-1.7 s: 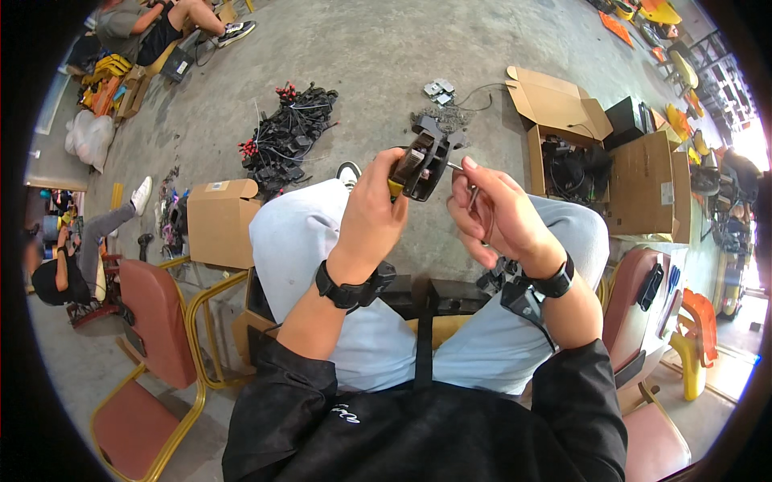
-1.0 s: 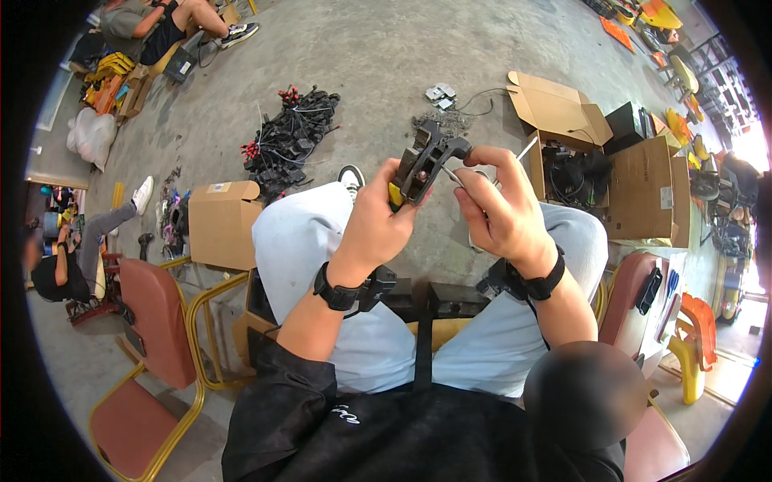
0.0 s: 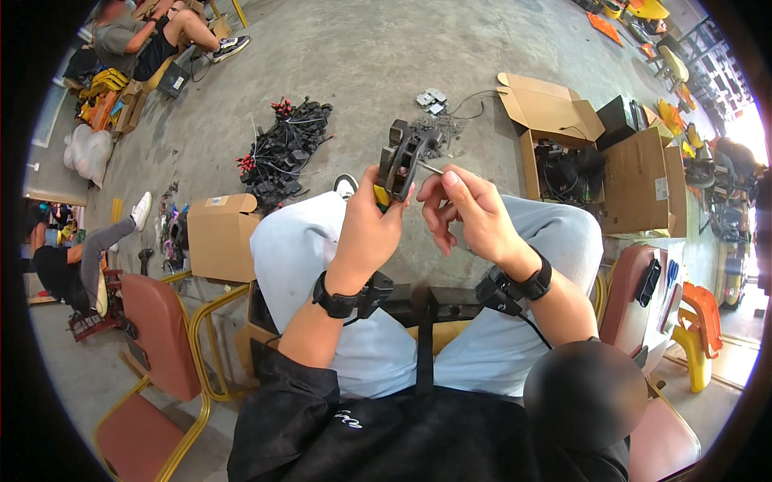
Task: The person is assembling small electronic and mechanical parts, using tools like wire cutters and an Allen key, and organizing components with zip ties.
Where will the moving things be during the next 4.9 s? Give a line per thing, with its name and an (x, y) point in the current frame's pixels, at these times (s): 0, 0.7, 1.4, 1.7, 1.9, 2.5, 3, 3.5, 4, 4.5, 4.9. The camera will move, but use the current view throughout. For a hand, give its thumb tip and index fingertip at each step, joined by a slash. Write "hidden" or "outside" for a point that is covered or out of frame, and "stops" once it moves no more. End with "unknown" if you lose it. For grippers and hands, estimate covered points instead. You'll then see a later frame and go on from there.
silver Allen key: (454, 183) (447, 176) (458, 207) (462, 230) (459, 231) (461, 204) (468, 181) (463, 172) (448, 199) (464, 166) (448, 186)
left hand: (409, 190)/(403, 178) (411, 191)/(397, 177) (406, 192)/(397, 171) (407, 196)/(400, 170) (404, 198)/(397, 169) (395, 198)/(393, 168) (412, 191)/(400, 177) (405, 191)/(399, 173) stops
right hand: (451, 172)/(426, 200) (440, 190)/(443, 194) (458, 172)/(448, 217) (467, 170)/(465, 208) (465, 169)/(462, 205) (458, 170)/(448, 205) (445, 187)/(445, 168) (452, 181)/(448, 159) (453, 170)/(431, 185) (450, 178)/(446, 168) (454, 173)/(433, 190)

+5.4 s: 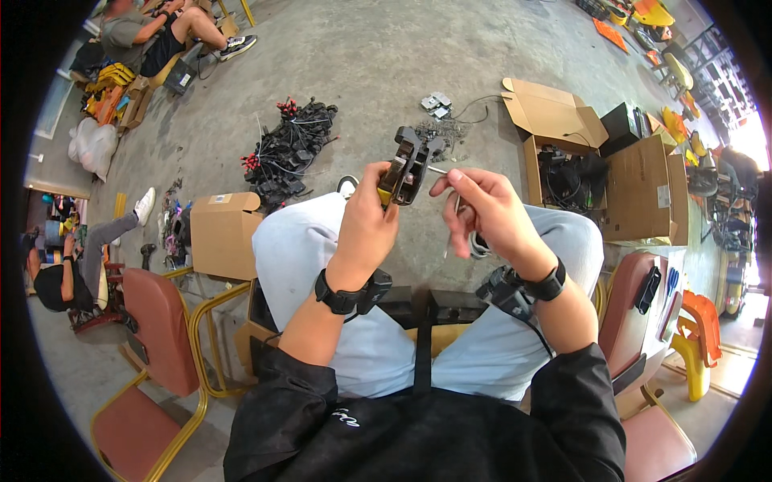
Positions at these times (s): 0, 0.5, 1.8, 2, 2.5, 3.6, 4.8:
black plastic lever housing with cable: (413, 165) (397, 158) (410, 163) stops
silver Allen key: (457, 207) (451, 169) (472, 169) (447, 179) (461, 212) (460, 213) (470, 171)
right hand: (457, 175)/(437, 196) (452, 180)/(440, 182) (449, 188)/(448, 173) (448, 184)/(433, 196) (460, 172)/(439, 202) (460, 169)/(435, 198) (447, 186)/(449, 175)

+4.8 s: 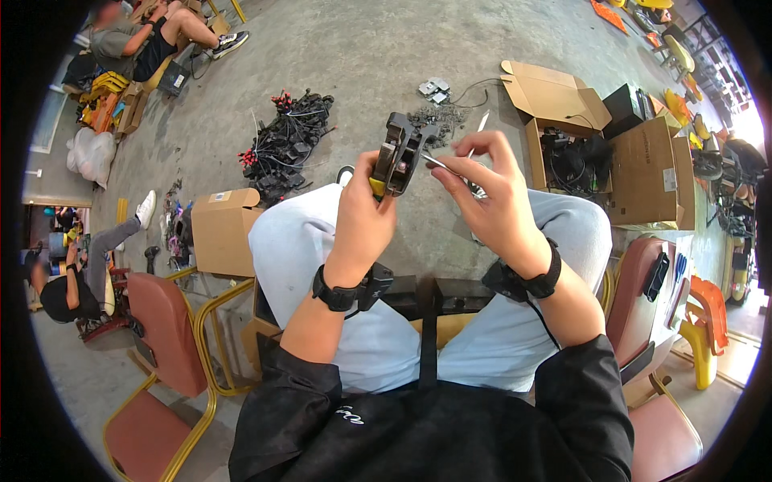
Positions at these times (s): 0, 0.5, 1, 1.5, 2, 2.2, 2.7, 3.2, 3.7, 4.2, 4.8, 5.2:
black plastic lever housing with cable: (405, 153) (412, 176) (412, 179) (421, 189) (425, 186) (429, 194) (429, 194) (434, 192) (495, 127) (488, 122) (475, 132) (466, 134)
pliers with yellow-green handles: (378, 183) (364, 175) (346, 186) (313, 186) (317, 199) (356, 209) (389, 217) (395, 213) (380, 179) (410, 254) (419, 262) (409, 261)
silver Allen key: (468, 157) (464, 212) (475, 204) (483, 207) (492, 201) (486, 210) (480, 217) (479, 218) (538, 157) (523, 145) (503, 150) (493, 150)
left hand: (400, 182)/(389, 168) (361, 176)/(369, 145) (374, 165)/(361, 158) (352, 158)/(340, 160) (353, 171)/(347, 165) (400, 197)/(391, 182) (423, 210)/(418, 190) (424, 204)/(416, 185) (403, 180)/(389, 170) (411, 263)/(396, 253) (420, 278)/(404, 270) (408, 279)/(389, 272)
right hand: (443, 173)/(445, 161) (421, 209)/(427, 189) (428, 191)/(428, 196) (438, 189)/(431, 198) (445, 188)/(447, 204) (445, 192)/(457, 201) (446, 209)/(462, 207) (446, 208)/(462, 205) (510, 135)/(516, 139) (508, 129)/(511, 133) (487, 140)/(489, 139) (477, 140)/(481, 140)

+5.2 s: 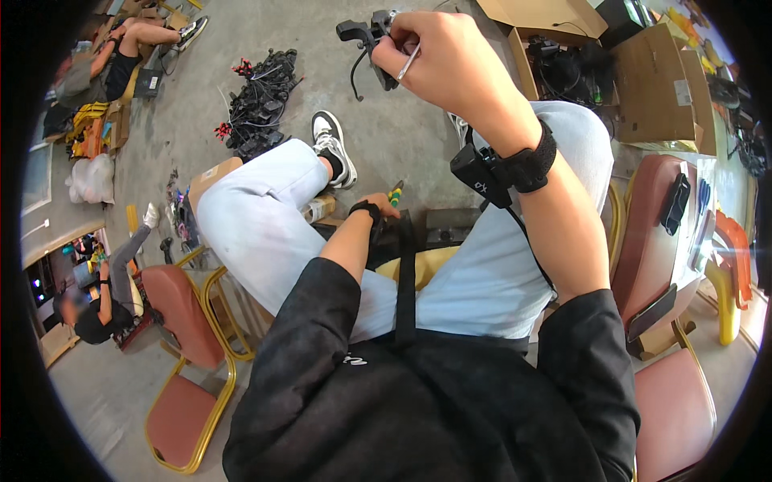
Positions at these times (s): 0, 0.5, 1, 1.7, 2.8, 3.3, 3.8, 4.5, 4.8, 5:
black plastic lever housing with cable: (374, 46) (377, 47) (383, 39) (365, 62) (355, 62) (349, 69) (341, 70) (345, 75) (348, 58) (337, 95)
pliers with yellow-green handles: (394, 196) (386, 210) (386, 210) (386, 210) (386, 210) (386, 210) (386, 210) (386, 210) (386, 210) hidden
silver Allen key: (414, 55) (410, 59) (425, 52) (421, 91) (411, 95) (404, 103) (400, 98) (404, 105) (398, 105) (386, 135)
left hand: (402, 215)/(384, 210) (408, 217)/(383, 215) (391, 126)/(382, 126) (356, 82)/(356, 57) (361, 87)/(348, 75) (348, 79)/(350, 89) (336, 78)/(342, 84) (339, 84)/(335, 90) (326, 84)/(339, 100) (348, 79)/(362, 85)
right hand: (384, 48)/(400, 48) (389, 52)/(402, 48) (392, 44)/(408, 41) (381, 78)/(403, 77) (375, 79)/(393, 77) (369, 82)/(389, 82) (357, 85)/(373, 75) (365, 90)/(376, 74) (376, 83)/(377, 63) (367, 110)/(356, 90)

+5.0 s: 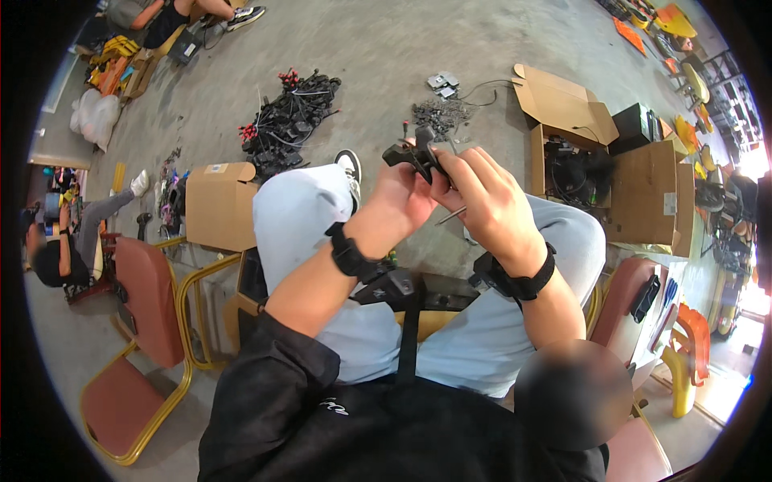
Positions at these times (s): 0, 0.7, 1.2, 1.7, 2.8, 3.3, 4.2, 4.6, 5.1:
black plastic lever housing with cable: (419, 157) (409, 153) (417, 150) (426, 146) (424, 147) (423, 141) (415, 132) (417, 134) (423, 133)
silver Allen key: (460, 211) (455, 202) (473, 194) (467, 192) (464, 193) (464, 201) (459, 188) (460, 189) (467, 197)
left hand: (426, 144)/(436, 154) (404, 135)/(426, 142) (412, 135)/(428, 135) (429, 136)/(442, 135) (432, 140)/(452, 133) (433, 137)/(445, 136) (417, 123)/(426, 120) (416, 121)/(429, 123) (416, 127)/(436, 123)
right hand: (447, 183)/(449, 165) (427, 180)/(426, 142) (439, 161)/(438, 144) (443, 164)/(445, 145) (445, 164)/(442, 147) (443, 178)/(442, 158) (429, 188)/(430, 167) (432, 192)/(428, 173) (436, 189)/(428, 172)

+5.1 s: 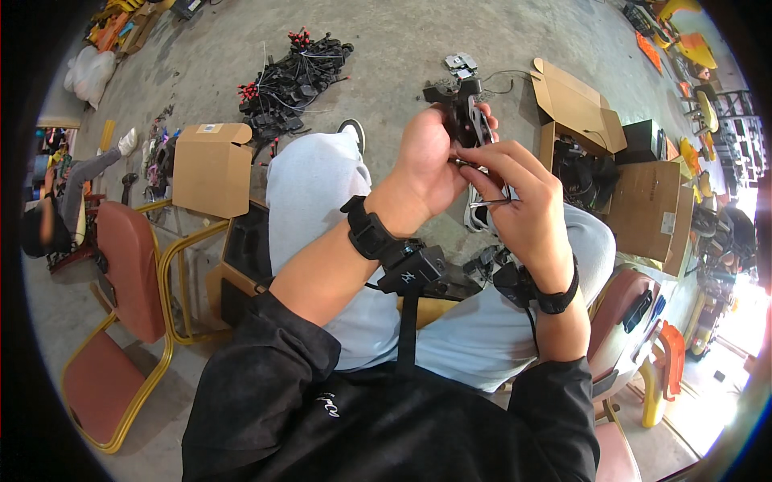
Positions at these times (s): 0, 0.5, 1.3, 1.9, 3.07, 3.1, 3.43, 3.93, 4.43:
black plastic lever housing with cable: (462, 114) (450, 115) (435, 120) (449, 154) (441, 108) (443, 104) (433, 98) (361, 69) (403, 101)
silver Allen key: (508, 193) (518, 180) (545, 179) (551, 175) (532, 196) (545, 196) (605, 180) (598, 185) (546, 189)
small dark bolt: (460, 161) (482, 152) (510, 138) (528, 133) hidden hidden hidden hidden hidden
left hand: (454, 107)/(478, 106) (444, 106)/(465, 105) (424, 77)/(449, 97) (443, 102)/(469, 125) (449, 100)/(464, 102) (448, 96)/(464, 98) (419, 68)/(442, 66) (366, 43)/(384, 43) (400, 88)/(417, 92)
right hand: (473, 179)/(469, 159) (482, 169)/(489, 151) (512, 151)/(526, 139) (521, 145)/(540, 131) (498, 161)/(502, 144) (505, 156)/(511, 140) (576, 120)/(579, 111) (558, 121)/(568, 114) (502, 151)/(514, 132)

